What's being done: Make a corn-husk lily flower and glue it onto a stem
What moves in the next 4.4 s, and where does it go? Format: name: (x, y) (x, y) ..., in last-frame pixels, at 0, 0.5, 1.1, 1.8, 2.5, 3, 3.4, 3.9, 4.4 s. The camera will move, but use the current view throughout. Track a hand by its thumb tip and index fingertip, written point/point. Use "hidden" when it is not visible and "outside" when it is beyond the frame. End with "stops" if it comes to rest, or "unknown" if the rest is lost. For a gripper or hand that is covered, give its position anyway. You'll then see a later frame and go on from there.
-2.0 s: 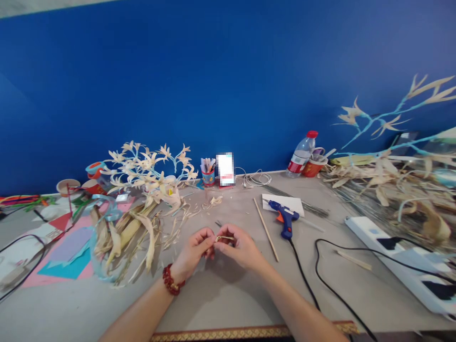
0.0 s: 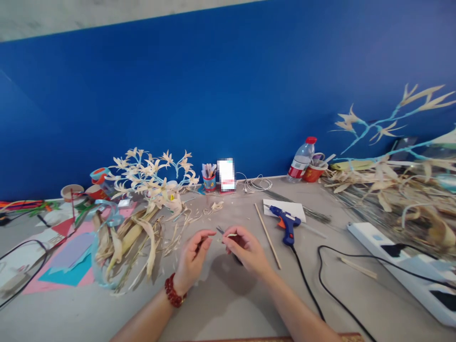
left hand: (210, 240)/(214, 233) (211, 240)/(211, 239) (206, 239)/(207, 239) (200, 239)/(201, 237) (211, 243)/(216, 245) stops
right hand: (224, 237)/(225, 239) (219, 246)/(220, 247) (220, 246)/(220, 247) (221, 244)/(221, 247) (220, 245)/(219, 244) (221, 247)/(222, 248) (224, 239)/(223, 244) (222, 242)/(221, 241) (222, 245)/(217, 245)

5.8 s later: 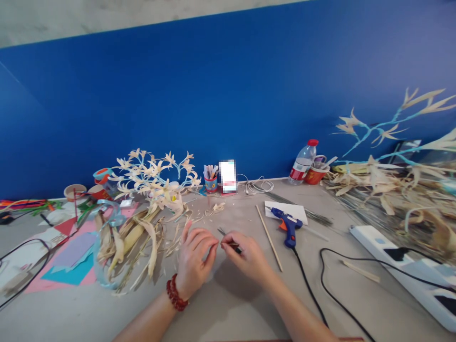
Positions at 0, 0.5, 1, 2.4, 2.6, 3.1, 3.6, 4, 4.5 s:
right hand: (225, 245)/(223, 249) (221, 247)/(221, 253) (223, 245)/(221, 241) (227, 240)/(226, 243) (226, 241)/(224, 243) (256, 232)/(252, 236) (293, 198)/(290, 200) (245, 219)/(243, 220) (219, 214)/(218, 208)

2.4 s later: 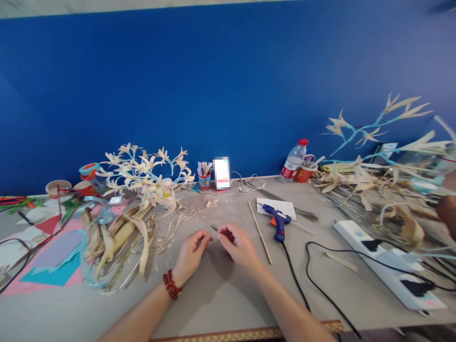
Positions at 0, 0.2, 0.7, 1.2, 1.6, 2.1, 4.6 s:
thin corn-husk strip: (212, 238) (213, 241) (215, 244) (213, 244) (211, 244) (204, 240) (201, 243)
left hand: (210, 236)/(212, 243) (211, 239)/(212, 242) (210, 241)/(209, 244) (210, 240)/(210, 245) (208, 239)/(212, 238) (206, 238)/(211, 239) (207, 235)/(209, 228)
right hand: (220, 236)/(219, 238) (219, 237)/(217, 239) (248, 227)/(245, 231) (284, 195)/(281, 197) (238, 215)/(235, 216) (212, 210)/(211, 204) (334, 242)/(334, 237)

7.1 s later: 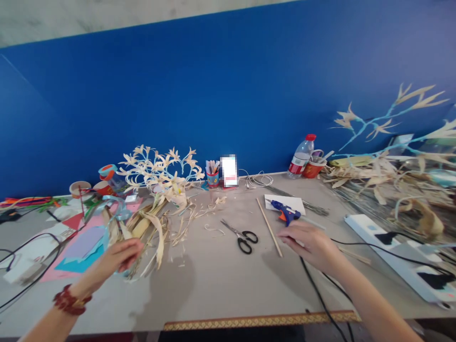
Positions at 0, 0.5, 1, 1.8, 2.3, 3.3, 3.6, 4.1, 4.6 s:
black-handled scissors: (241, 237) (241, 237) (241, 235) (259, 238) (239, 252) (244, 245) (245, 248) stops
thin floral wire: (210, 241) hidden hidden (216, 233) (227, 234) (235, 232) (235, 234) (239, 237) (242, 238)
left hand: (144, 245)/(134, 262) (184, 255)/(191, 237) (214, 248)/(214, 253) (215, 231)/(214, 237) (227, 230)/(225, 236) (236, 229)/(233, 233) (232, 238)/(240, 213) (236, 239)/(247, 231) (240, 240)/(250, 232)
right hand: (284, 236)/(277, 239) (244, 250)/(239, 254) (250, 243)/(250, 239) (262, 244)/(264, 247) (235, 260)/(243, 263) (237, 250)/(251, 256) (238, 253)/(250, 257) (240, 255)/(253, 258) (243, 252)/(254, 256)

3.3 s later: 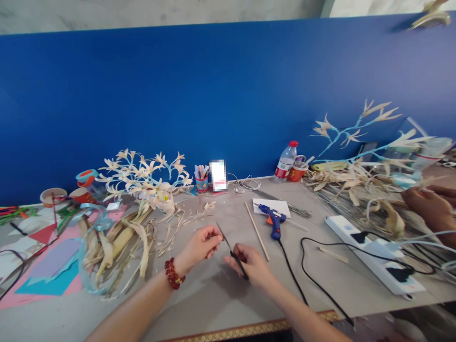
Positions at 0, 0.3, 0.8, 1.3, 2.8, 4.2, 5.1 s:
black-handled scissors: (232, 253) (233, 255) (235, 257) (236, 255) (242, 237) (258, 283) (256, 264)
thin floral wire: (223, 239) (223, 241) (227, 245) (229, 245) (230, 228) hidden hidden
left hand: (224, 236)/(221, 240) (219, 246)/(228, 219) (223, 247)/(235, 238) (228, 247)/(237, 238) (228, 228)/(228, 226) (227, 237)/(228, 240) (217, 265)/(221, 267)
right hand: (225, 258)/(239, 263) (226, 261)/(238, 264) (228, 263)/(241, 265) (231, 260)/(242, 263) (235, 236)/(240, 246) (274, 292)/(269, 290) (231, 262)/(228, 266)

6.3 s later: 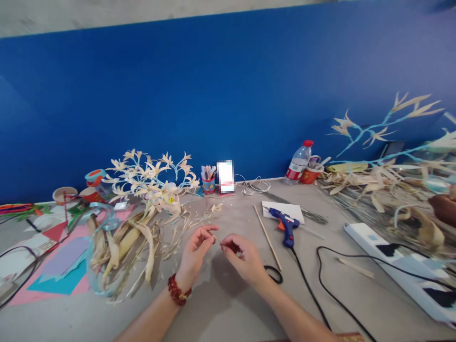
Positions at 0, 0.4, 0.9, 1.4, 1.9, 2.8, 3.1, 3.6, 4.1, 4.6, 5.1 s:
thin corn-husk strip: (214, 238) (217, 241) (217, 241) (218, 242) (218, 242) (218, 243) (218, 242) (219, 241) (220, 241) (218, 255) (222, 254)
left hand: (212, 237)/(212, 243) (213, 239)/(213, 241) (213, 238)/(213, 240) (215, 240)/(214, 239) (215, 240)/(215, 237) (215, 240)/(215, 240) (216, 239)/(215, 237) (218, 242)/(218, 243) (219, 243)/(219, 247) (223, 249)/(223, 250) (226, 254)/(226, 254)

